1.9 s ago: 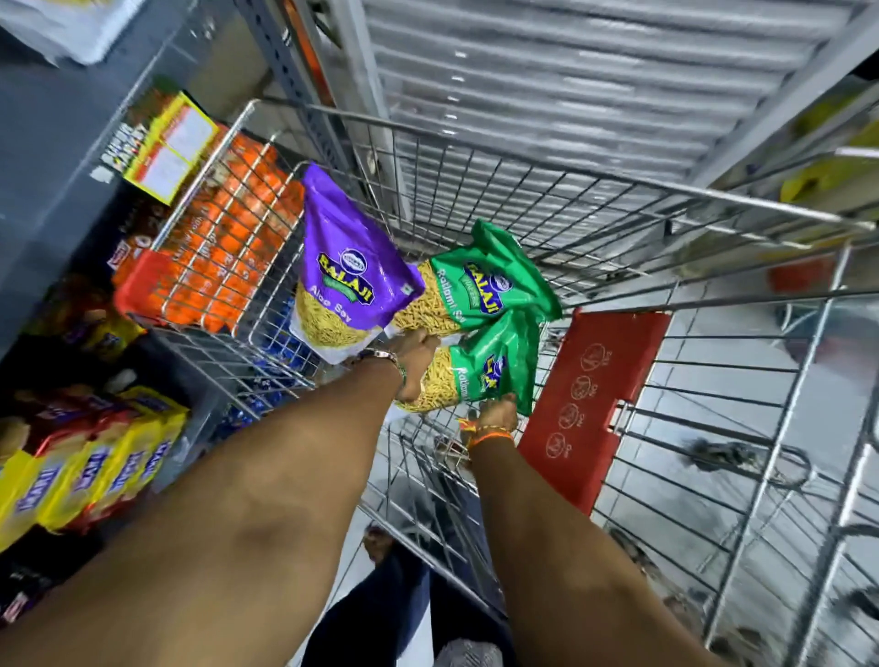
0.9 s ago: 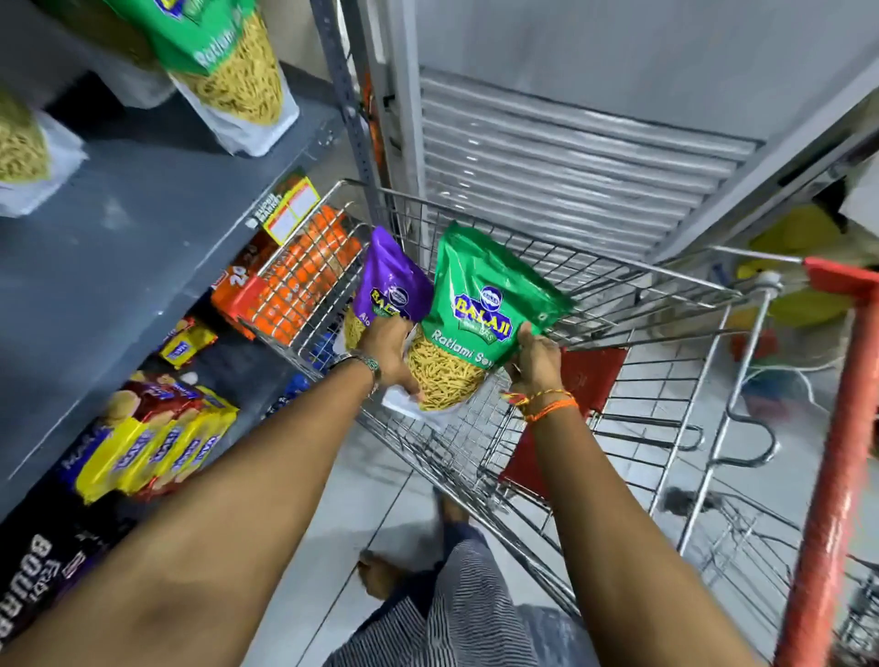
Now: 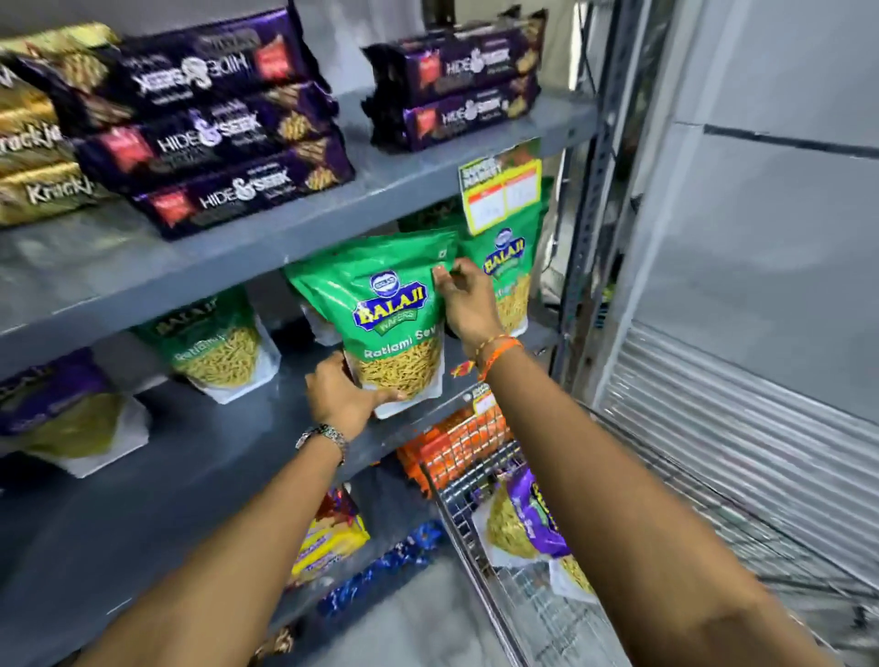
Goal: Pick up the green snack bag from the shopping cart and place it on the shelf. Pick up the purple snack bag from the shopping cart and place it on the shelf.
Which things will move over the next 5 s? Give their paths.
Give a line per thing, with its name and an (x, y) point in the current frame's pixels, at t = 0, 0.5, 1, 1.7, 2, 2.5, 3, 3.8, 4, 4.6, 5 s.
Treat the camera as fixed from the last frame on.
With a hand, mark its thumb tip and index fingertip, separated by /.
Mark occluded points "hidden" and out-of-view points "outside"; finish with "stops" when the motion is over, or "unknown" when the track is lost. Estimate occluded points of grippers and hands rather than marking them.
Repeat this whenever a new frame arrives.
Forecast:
purple Balaji Aloo Sev bag: (523, 518) (523, 518) (523, 518) (543, 502) (543, 501) (566, 472) (415, 436) (42, 484) (38, 492) (14, 505) (14, 505)
left hand: (408, 393)/(367, 379) (403, 384)/(367, 368) (422, 405)/(383, 379) (538, 488)/(527, 453) (535, 479)/(535, 471) (543, 442)/(531, 452) (331, 423)/(340, 445) outside outside (264, 474)/(257, 458) (545, 514)/(541, 491)
right hand: (432, 274)/(442, 286) (413, 274)/(421, 289) (531, 346)/(526, 341) (531, 549)/(566, 541) (541, 523)/(561, 518) (577, 484)/(585, 476) (408, 441)/(414, 429) (32, 495)/(64, 475) (25, 508)/(51, 470) (382, 446)/(391, 415) (622, 579)/(632, 573)

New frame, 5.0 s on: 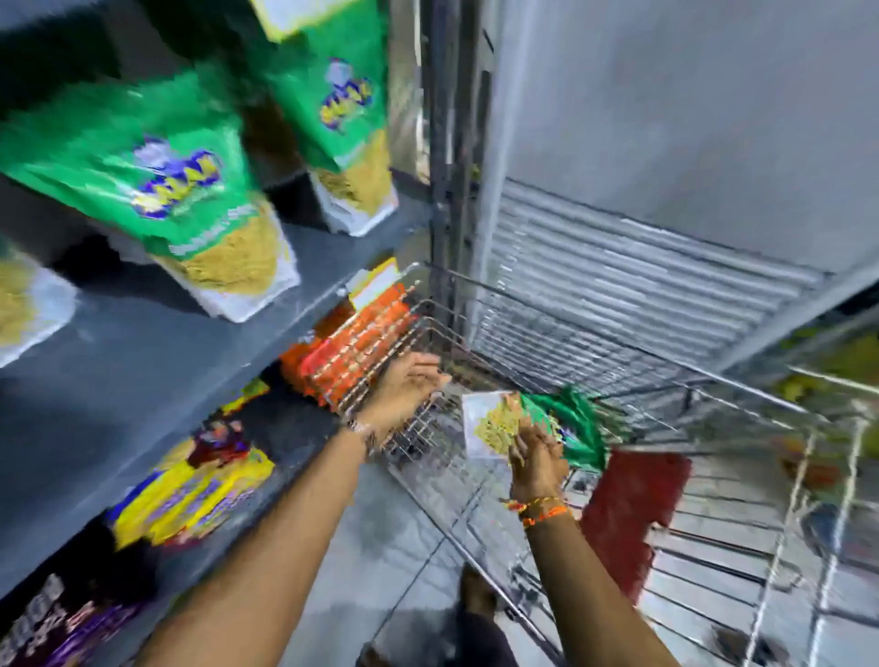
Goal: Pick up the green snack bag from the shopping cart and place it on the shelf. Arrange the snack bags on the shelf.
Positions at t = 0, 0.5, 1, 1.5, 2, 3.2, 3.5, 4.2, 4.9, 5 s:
green Balaji Ratlami Sev bag: (185, 197) (185, 197) (185, 197) (185, 197) (185, 197) (185, 197) (185, 197) (202, 208) (198, 207) (192, 205)
green Balaji Ratlami Sev bag: (533, 425) (540, 425) (529, 413) (359, 330) outside outside outside outside outside outside
left hand: (445, 393)/(439, 373) (489, 435)/(498, 389) (457, 458)/(473, 386) (355, 456)/(306, 415) (100, 443)/(22, 435) outside outside (100, 426)/(12, 403) (104, 436)/(5, 404) (89, 454)/outside

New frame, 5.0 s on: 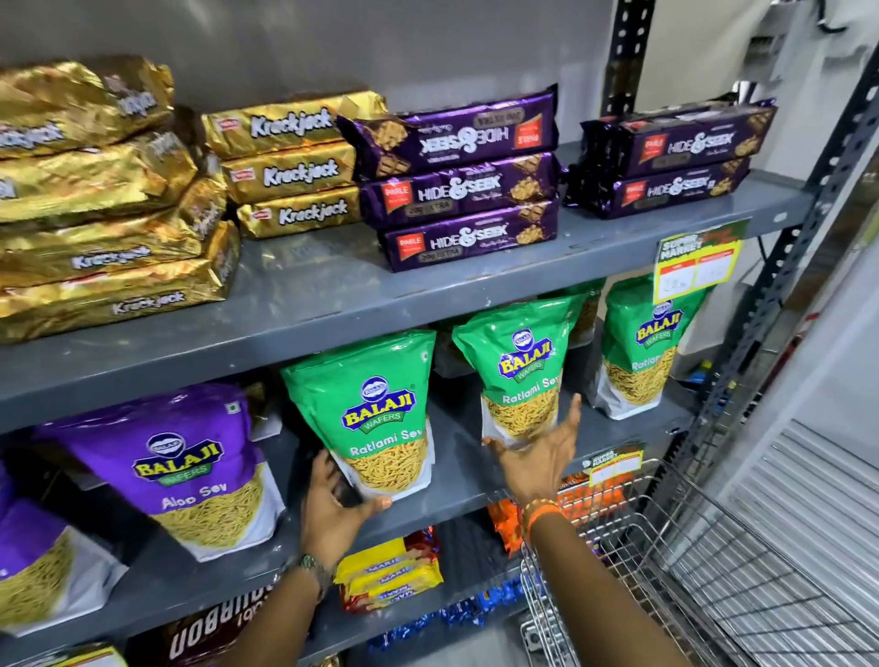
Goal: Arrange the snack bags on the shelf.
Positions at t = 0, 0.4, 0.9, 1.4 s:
left hand: (385, 508)/(348, 454) (200, 571)/(148, 550) (198, 564)/(175, 511) (201, 573)/(171, 506)
right hand: (486, 440)/(571, 403) (279, 541)/(292, 483) (244, 517)/(251, 473) (237, 521)/(257, 470)

